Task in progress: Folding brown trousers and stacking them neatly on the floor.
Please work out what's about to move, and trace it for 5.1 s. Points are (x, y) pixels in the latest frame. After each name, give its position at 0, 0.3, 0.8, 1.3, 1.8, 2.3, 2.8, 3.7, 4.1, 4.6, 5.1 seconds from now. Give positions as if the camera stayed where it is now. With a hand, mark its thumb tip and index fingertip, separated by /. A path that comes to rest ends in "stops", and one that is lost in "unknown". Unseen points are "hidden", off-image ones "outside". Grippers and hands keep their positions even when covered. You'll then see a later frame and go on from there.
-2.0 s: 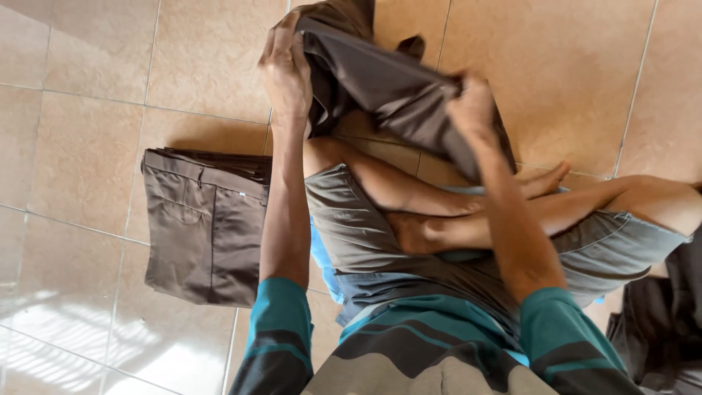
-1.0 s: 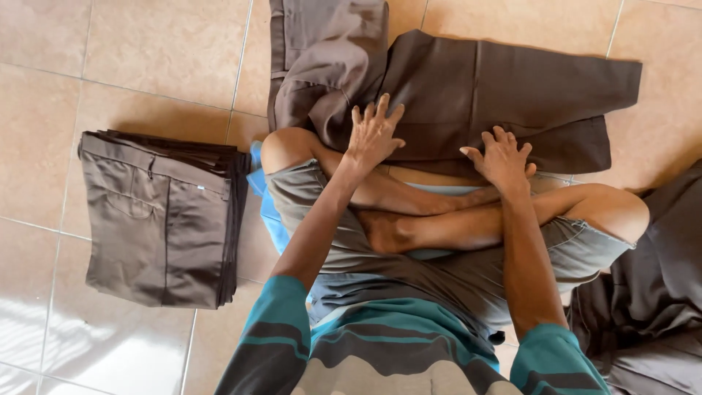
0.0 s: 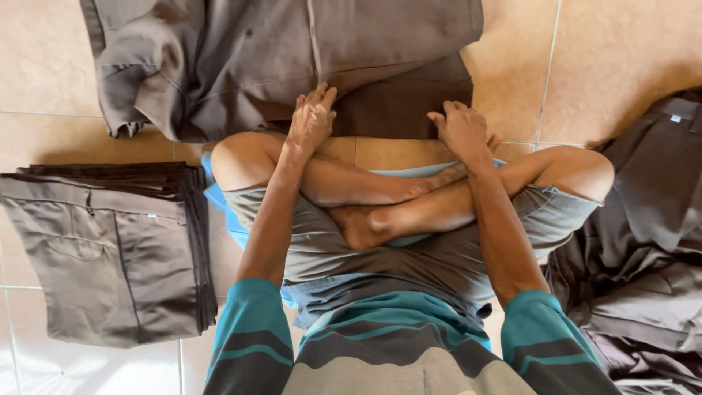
brown trousers: (291, 60) (289, 64) (300, 60) (301, 65) (296, 61) (281, 69) (290, 68) (307, 83) (310, 85) (305, 67) (316, 67)
left hand: (334, 114)/(336, 90) (346, 111)/(338, 87) (339, 117)/(336, 86) (341, 121)/(330, 88) (315, 112)/(322, 99) (329, 125)/(323, 123) (302, 99)/(260, 69) (327, 128)/(334, 126) (338, 117)/(299, 86) (308, 112)/(254, 86) (333, 125)/(319, 88)
right hand: (430, 114)/(445, 105) (452, 101)/(473, 93) (485, 79)/(492, 80) (473, 35)/(482, 40) (497, 4)/(517, 18) (472, 77)/(488, 78) (468, 92)/(485, 87) (496, 70)/(495, 83) (494, 87)/(514, 95) (475, 86)/(493, 96) (440, 95)/(452, 79)

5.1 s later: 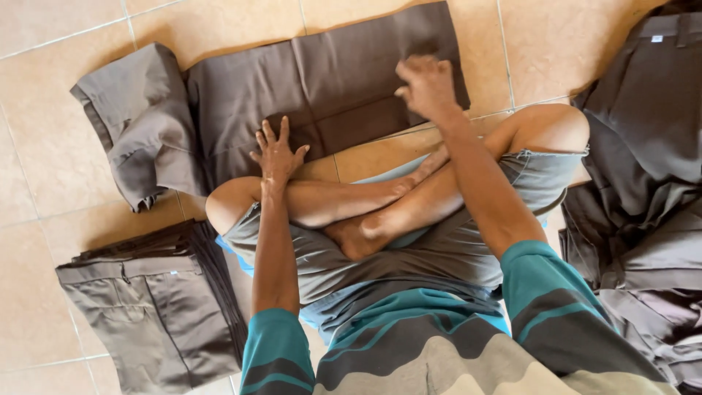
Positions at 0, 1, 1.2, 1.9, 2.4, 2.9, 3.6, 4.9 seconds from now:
brown trousers: (274, 101) (239, 111) (238, 113) (275, 96) (269, 98) (249, 105) (283, 96) (279, 99)
left hand: (306, 147)/(284, 118) (309, 142)/(293, 115) (310, 143)/(294, 116) (314, 143)/(297, 113) (314, 143)/(296, 114) (310, 147)/(296, 116) (314, 143)/(303, 117) (288, 125)/(276, 108)
right hand: (396, 91)/(402, 72) (373, 66)/(374, 62) (386, 65)/(416, 52) (431, 73)/(445, 59) (423, 69)/(426, 71) (400, 73)/(414, 63) (349, 113)/(374, 94) (428, 71)/(441, 71)

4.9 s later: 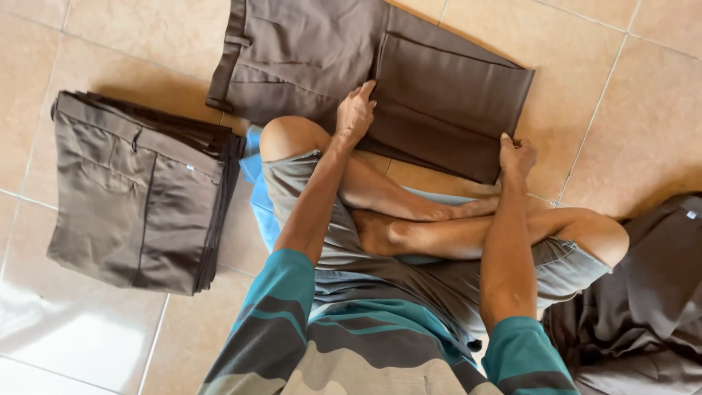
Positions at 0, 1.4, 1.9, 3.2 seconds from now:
brown trousers: (373, 77) (427, 85) (376, 62) (453, 84)
left hand: (373, 104)/(373, 84) (433, 136)/(439, 133) (421, 144)/(412, 140) (412, 89)/(408, 73)
right hand: (504, 133)/(512, 139) (557, 38)/(564, 43) (436, 100)/(449, 108) (478, 105)/(485, 110)

